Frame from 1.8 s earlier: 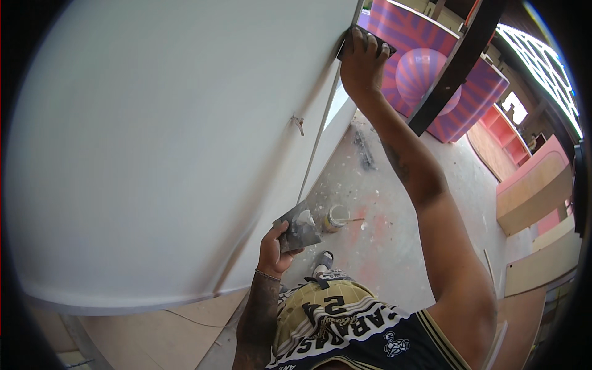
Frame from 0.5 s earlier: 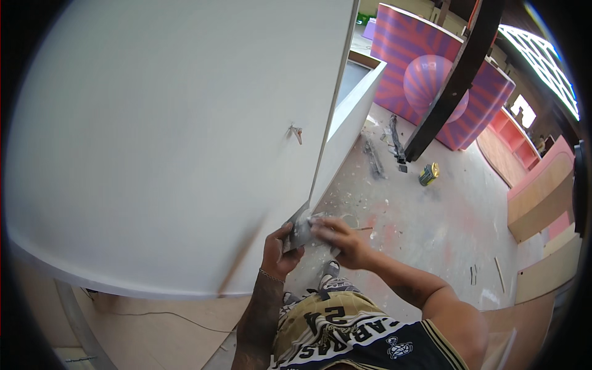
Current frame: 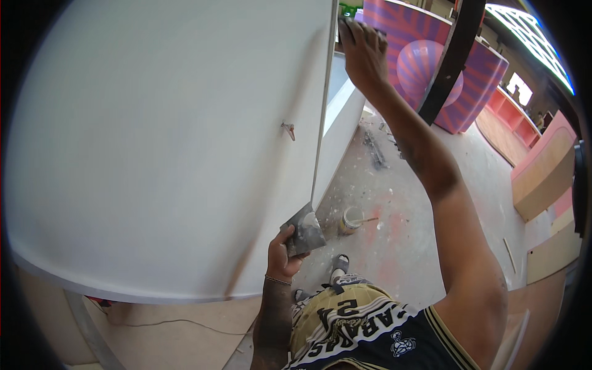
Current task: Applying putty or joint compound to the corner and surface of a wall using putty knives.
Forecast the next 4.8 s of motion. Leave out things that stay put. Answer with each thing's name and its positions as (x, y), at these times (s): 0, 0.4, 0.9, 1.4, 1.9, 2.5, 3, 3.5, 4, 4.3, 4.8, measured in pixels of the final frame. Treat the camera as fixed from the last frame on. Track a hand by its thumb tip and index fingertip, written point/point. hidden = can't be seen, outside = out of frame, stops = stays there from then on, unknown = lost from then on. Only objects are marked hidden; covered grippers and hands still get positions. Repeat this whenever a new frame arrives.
putty-smeared dark steel scraper: (303, 231) (298, 238) (299, 238) (296, 224) (306, 235) (296, 237) (296, 238) (299, 232) (301, 220) (297, 224) (296, 216)
shiny steel scraper blade: (359, 35) (347, 59) (338, 111) (330, 223) (353, 31) (347, 84) (343, 109) (328, 227) (328, 47) (304, 27) (331, 214)
left hand: (289, 227)/(295, 222) (283, 234)/(289, 229) (287, 236)/(291, 232) (281, 222)/(288, 218) (292, 230)/(298, 226) (283, 234)/(289, 229) (283, 234)/(288, 230) (287, 231)/(293, 226) (285, 216)/(291, 208) (281, 223)/(286, 215) (280, 219)/(286, 210)
right hand: (348, 48)/(340, 26) (329, 69)/(332, 56) (324, 122)/(326, 107) (343, 232)/(319, 221) (337, 45)/(334, 25) (333, 97)/(333, 79) (330, 122)/(332, 107) (344, 239)/(318, 226) (339, 63)/(324, 46) (314, 43)/(298, 35) (346, 217)/(329, 208)

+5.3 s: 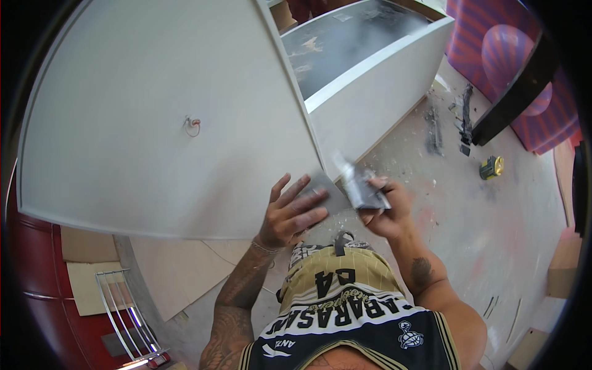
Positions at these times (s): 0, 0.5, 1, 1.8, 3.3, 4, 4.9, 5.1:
putty-smeared dark steel scraper: (324, 192) (283, 204) (246, 195) (242, 210) (246, 210) (244, 214) (250, 205) (258, 196)
shiny steel scraper blade: (362, 187) (322, 200) (305, 168) outside outside outside (305, 45) (285, 112)
left hand: (316, 221)/(324, 211) (269, 200)/(282, 197) (232, 186)/(248, 178) (229, 204)/(242, 194) (233, 201)/(247, 197) (233, 205)/(246, 199) (234, 198)/(248, 191) (244, 190)/(254, 184)
right hand: (373, 179)/(360, 175) (339, 213)/(315, 204) (327, 174)/(293, 176) outside outside outside (289, 62)/(286, 38) (286, 127)/(268, 97)

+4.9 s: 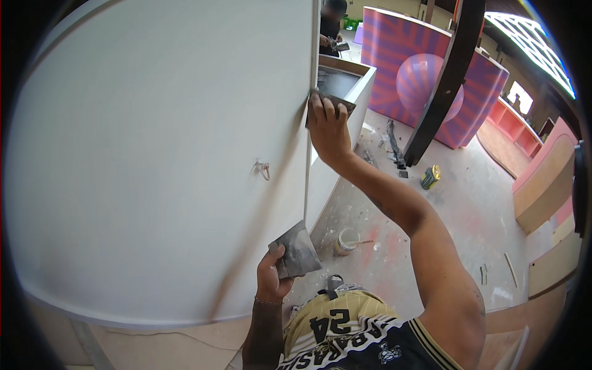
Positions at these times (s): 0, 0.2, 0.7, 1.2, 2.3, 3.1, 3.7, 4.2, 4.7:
putty-smeared dark steel scraper: (296, 251) (296, 243) (301, 215) (296, 241) (290, 249) (290, 251) (294, 251) (292, 257) (289, 250)
shiny steel scraper blade: (328, 108) (327, 158) (353, 162) outside (346, 1) (337, 6) (338, 10) (330, 71) (312, 168)
left hand: (280, 248)/(288, 240) (282, 241)/(288, 235) (288, 209)/(296, 205) (284, 237)/(292, 230) (277, 245)/(284, 241) (278, 248)/(285, 242) (281, 248)/(288, 242) (280, 252)/(289, 245) (277, 247)/(284, 242)
right hand: (314, 122)/(314, 102) (326, 170)/(314, 147) (363, 177)/(344, 169) (321, 17)/outside (327, 21)/outside (324, 17)/outside (321, 20)/outside (314, 81)/(314, 65) (326, 182)/(305, 160)

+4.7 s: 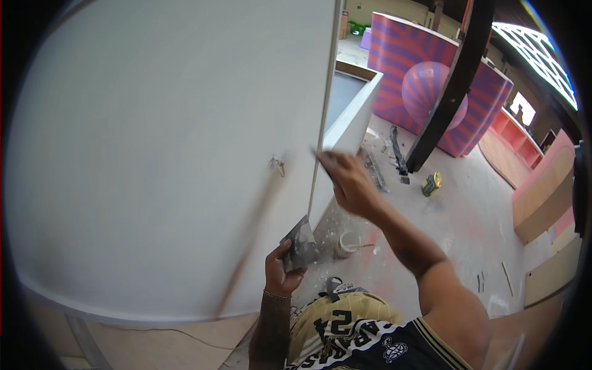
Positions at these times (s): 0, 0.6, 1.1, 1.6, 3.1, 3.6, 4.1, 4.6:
putty-smeared dark steel scraper: (300, 245) (312, 232) (304, 243) (305, 244) (317, 221) (325, 212) (334, 190) (318, 222)
shiny steel scraper blade: (329, 165) (359, 59) (363, 5) (359, 31) outside (337, 103) (362, 193) (373, 188)
left hand: (288, 242)/(294, 237) (300, 226)/(308, 221) (290, 239)/(299, 235) (292, 239)/(299, 235) (305, 221)/(311, 216) (314, 214)/(320, 207) (338, 203)/(332, 189) (310, 223)/(315, 215)
right hand: (341, 180)/(323, 157) (370, 75)/(359, 50) (348, 16)/outside (343, 41)/(343, 25) (348, 8)/outside (349, 115)/(336, 110) (369, 194)/(361, 190) (384, 196)/(376, 186)

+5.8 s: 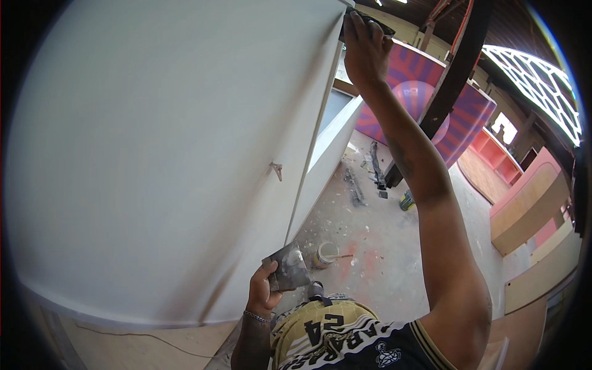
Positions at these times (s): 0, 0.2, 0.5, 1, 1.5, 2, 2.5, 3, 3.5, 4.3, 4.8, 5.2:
putty-smeared dark steel scraper: (286, 268) (283, 271) (285, 271) (288, 268) (288, 267) (282, 267) (363, 257) (351, 292) (303, 282) (279, 282) stops
shiny steel scraper blade: (365, 27) (366, 25) (364, 25) (348, 68) (328, 129) (307, 237) (377, 262) (388, 257) (335, 268) (303, 232) (299, 213) (292, 231)
left hand: (274, 262)/(282, 254) (271, 267)/(279, 258) (273, 265)/(282, 257) (276, 262)/(285, 255) (276, 262)/(283, 256) (274, 267)/(279, 261) (369, 269)/(364, 258) (349, 294)/(348, 286) (293, 280)/(296, 276) (274, 280)/(276, 277) stops
right hand: (352, 41)/(348, 17) (353, 40)/(350, 16) (345, 35)/(348, 20) (335, 80)/(335, 63) (314, 140)/(317, 125) (321, 245)/(303, 232) (381, 256)/(374, 257) (396, 265)/(393, 256) (348, 273)/(334, 270) (307, 239)/(303, 229) (302, 221)/(299, 210) (294, 236)/(292, 228)

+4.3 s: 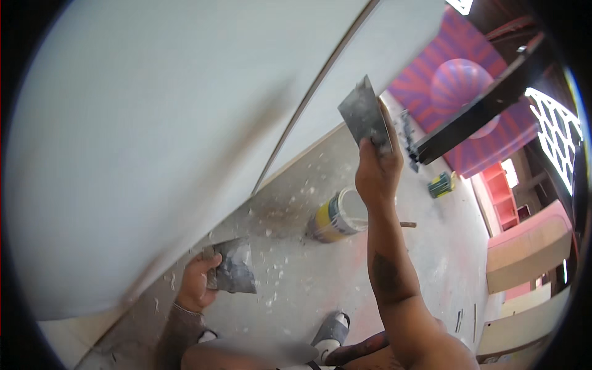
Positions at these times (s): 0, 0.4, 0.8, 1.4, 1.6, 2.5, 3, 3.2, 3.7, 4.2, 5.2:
putty-smeared dark steel scraper: (231, 265) (233, 270) (230, 277) (229, 280) (231, 279) (221, 281) (213, 269) (211, 253) (236, 229) (210, 232) (207, 259)
shiny steel scraper blade: (365, 115) (401, 25) (327, 107) (301, 143) (317, 119) (311, 125) (275, 169) (251, 201) (311, 114) (288, 169) (314, 120)
left hand: (217, 258)/(226, 247) (219, 262)/(230, 248) (214, 269)/(224, 256) (216, 275)/(225, 264) (219, 274)/(228, 264) (207, 276)/(216, 264) (196, 265)/(205, 253) (197, 246)/(207, 238) (221, 223)/(224, 205) (193, 226)/(203, 219) (188, 245)/(209, 235)
right hand: (370, 145)/(374, 103) (395, 59)/(408, 14) (324, 130)/(334, 91) (300, 159)/(306, 131) (314, 137)/(316, 107) (293, 131)/(300, 110) (268, 178)/(273, 156) (269, 229)/(254, 201) (310, 139)/(315, 114) (296, 187)/(295, 160) (301, 134)/(310, 104)

